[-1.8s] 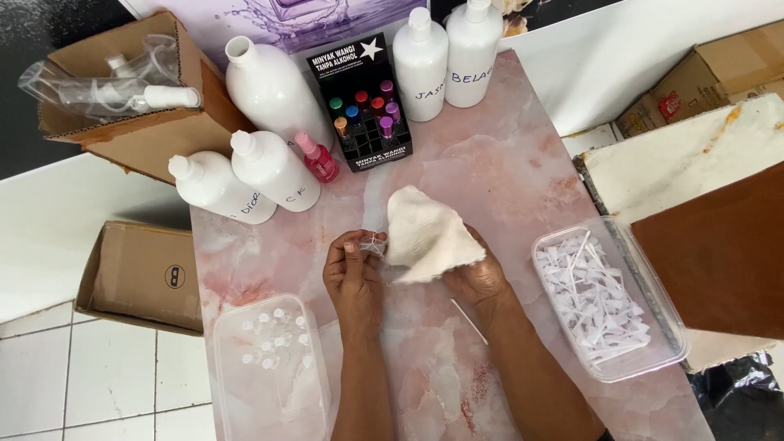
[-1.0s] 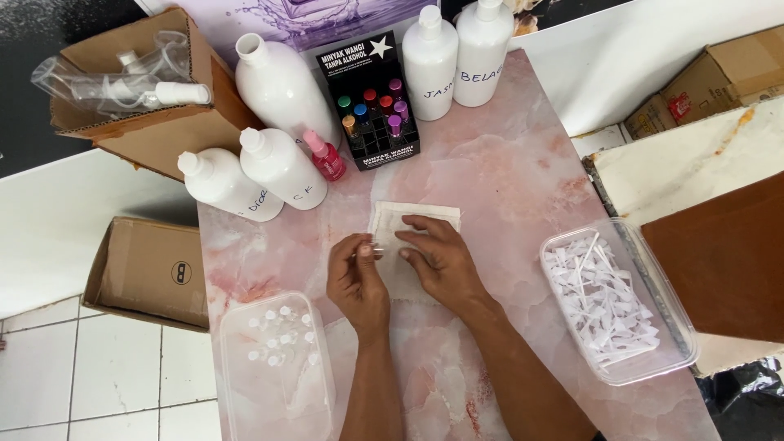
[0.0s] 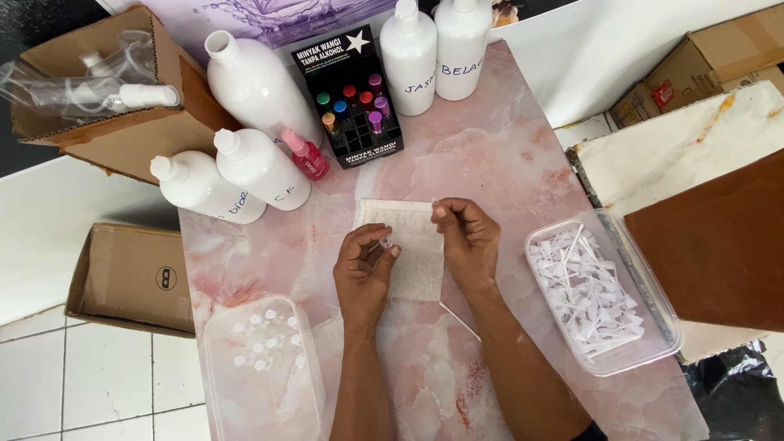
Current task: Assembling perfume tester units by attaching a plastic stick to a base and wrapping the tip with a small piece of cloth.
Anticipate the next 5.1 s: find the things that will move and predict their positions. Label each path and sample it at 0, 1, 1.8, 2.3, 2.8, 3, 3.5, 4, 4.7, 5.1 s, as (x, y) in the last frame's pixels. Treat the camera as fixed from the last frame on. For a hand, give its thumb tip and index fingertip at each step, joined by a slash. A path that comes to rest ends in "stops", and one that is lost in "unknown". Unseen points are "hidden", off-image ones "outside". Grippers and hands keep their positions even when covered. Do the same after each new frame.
small clear vial: (385, 243) (378, 254) (377, 253) (383, 243) (359, 236) (360, 236) (368, 235) stops
white cotton swab: (461, 321) (461, 321) (424, 223) (412, 223) (382, 231) (380, 233) (388, 236) (388, 237) (378, 240) (381, 241)
left hand: (399, 246)/(388, 234) (389, 249)/(376, 242) (387, 250)/(380, 239) (390, 250)/(392, 231) (366, 240)/(358, 227) (362, 241)/(357, 224) (365, 239)/(362, 224) (366, 239)/(364, 224) (381, 244)/(354, 220) (388, 248)/(363, 224)
right hand: (440, 205)/(434, 204) (439, 234)/(438, 234) (424, 230)/(433, 213) (418, 217)/(424, 195) (400, 230)/(398, 227) (402, 232)/(394, 230) (404, 232)/(393, 232) (397, 237)/(393, 234) (389, 247)/(379, 245) (398, 237)/(387, 241)

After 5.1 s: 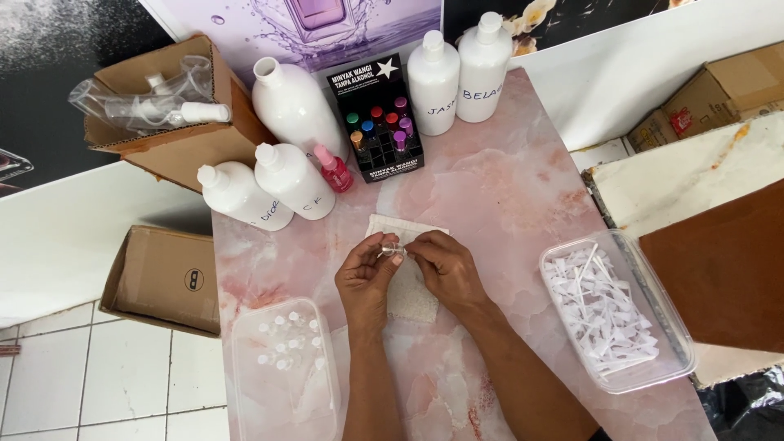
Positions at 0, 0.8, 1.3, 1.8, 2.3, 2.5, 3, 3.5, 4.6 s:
white cotton swab: (398, 251) (390, 250) (391, 257) (393, 255) (387, 254) (387, 251) (387, 254) (383, 258) (391, 249)
left hand: (404, 259)/(382, 235) (386, 252)/(372, 242) (377, 250)/(371, 239) (387, 248)/(371, 242) (378, 253)/(373, 239) (377, 250)/(370, 230) (373, 250)/(363, 241) (373, 255)/(368, 245) (384, 249)/(376, 234)
right hand: (414, 249)/(404, 252) (402, 256)/(396, 258) (402, 260)/(396, 262) (406, 253)/(395, 255) (400, 258)/(393, 258) (402, 257)/(393, 257) (405, 260)/(395, 261) (399, 263)/(391, 265) (407, 250)/(400, 250)

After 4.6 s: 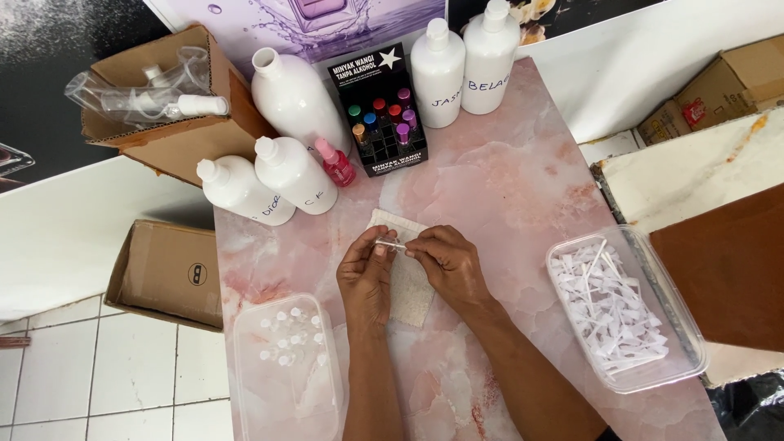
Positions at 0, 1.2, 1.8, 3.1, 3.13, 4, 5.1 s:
small clear vial: (386, 241) (378, 243) (420, 257) (408, 251) (408, 251) (396, 250) (396, 287)
white cotton swab: (393, 245) (401, 237) (426, 238) (416, 244) (417, 243) (432, 237) (439, 258)
left hand: (386, 245)/(378, 230) (381, 242)/(372, 236) (421, 257)/(423, 247) (422, 252)/(408, 242) (422, 253)/(408, 242) (405, 251)/(398, 238) (407, 285)/(389, 280)
right hand: (410, 246)/(403, 246) (421, 237)/(414, 236) (427, 232)/(434, 207) (415, 238)/(421, 235) (419, 234)/(426, 230) (434, 236)/(425, 229) (449, 259)/(442, 255)

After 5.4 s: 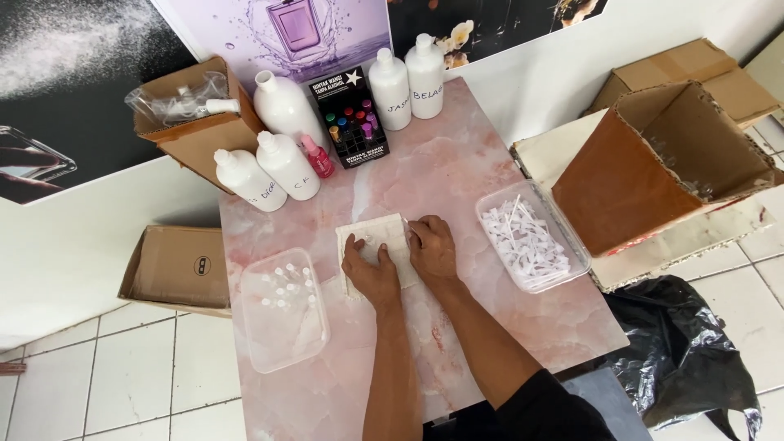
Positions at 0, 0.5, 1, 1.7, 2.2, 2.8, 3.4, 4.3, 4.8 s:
small clear vial: (370, 245) (412, 257) hidden hidden hidden (355, 232) (371, 239) (362, 240) hidden
small plastic stopper stick: hidden hidden hidden hidden (453, 240) (360, 217) (366, 227) (360, 228) (367, 228)
left hand: (382, 248)/(353, 237) (419, 257)/(403, 249) (518, 238)/(518, 229) (517, 238)/(522, 223) (451, 241)/(451, 242) (353, 232)/(360, 222) (382, 241)/(368, 228) (376, 240)/(364, 225) (377, 239)/(370, 229)
right hand: (412, 231)/(409, 225) (427, 250)/(422, 240) (522, 241)/(514, 233) (536, 232)/(528, 221) (445, 243)/(451, 231) (367, 214)/(362, 208) (368, 227)/(366, 222) (365, 232)/(362, 233) (368, 229)/(366, 230)

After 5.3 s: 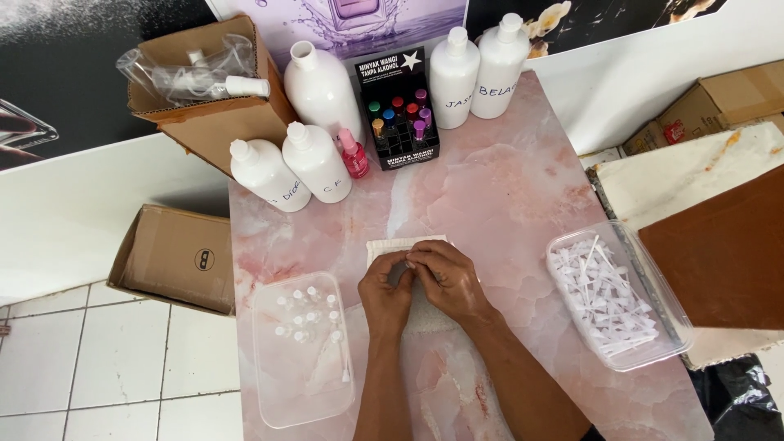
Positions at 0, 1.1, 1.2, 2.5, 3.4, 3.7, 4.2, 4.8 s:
cream cloth: (412, 284) (412, 284) (412, 284) (423, 279) (429, 276) (422, 271) stops
left hand: (414, 268)/(412, 256) (415, 262)/(414, 258) (415, 263)/(414, 258) (402, 257)/(395, 233) (417, 261)/(399, 238) (404, 258)/(403, 236) (405, 257)/(401, 237) (408, 259)/(396, 238)
right hand: (413, 259)/(407, 260) (409, 260)/(403, 262) (408, 261)/(402, 262) (440, 248)/(440, 249) (423, 262)/(408, 245) (422, 264)/(410, 245) (422, 261)/(413, 249) (423, 264)/(415, 249)

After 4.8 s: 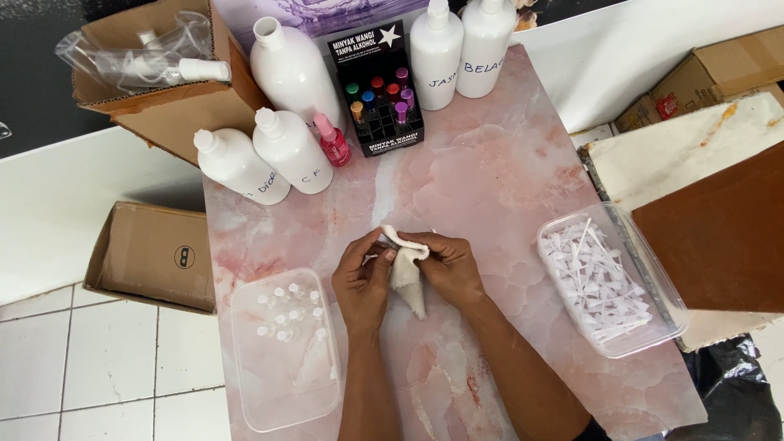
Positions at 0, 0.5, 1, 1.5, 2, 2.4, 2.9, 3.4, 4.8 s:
cream cloth: (407, 266) (401, 264) (404, 266) (407, 265) (403, 269) (405, 267) (404, 266) (401, 267) (419, 241)
right hand: (407, 254)/(398, 239) (400, 258)/(386, 237) (408, 256)/(388, 235) (409, 253)/(395, 235) (395, 260)/(385, 238) (408, 252)/(392, 235) (404, 255)/(388, 234) (400, 258)/(386, 237) (442, 230)/(438, 199)

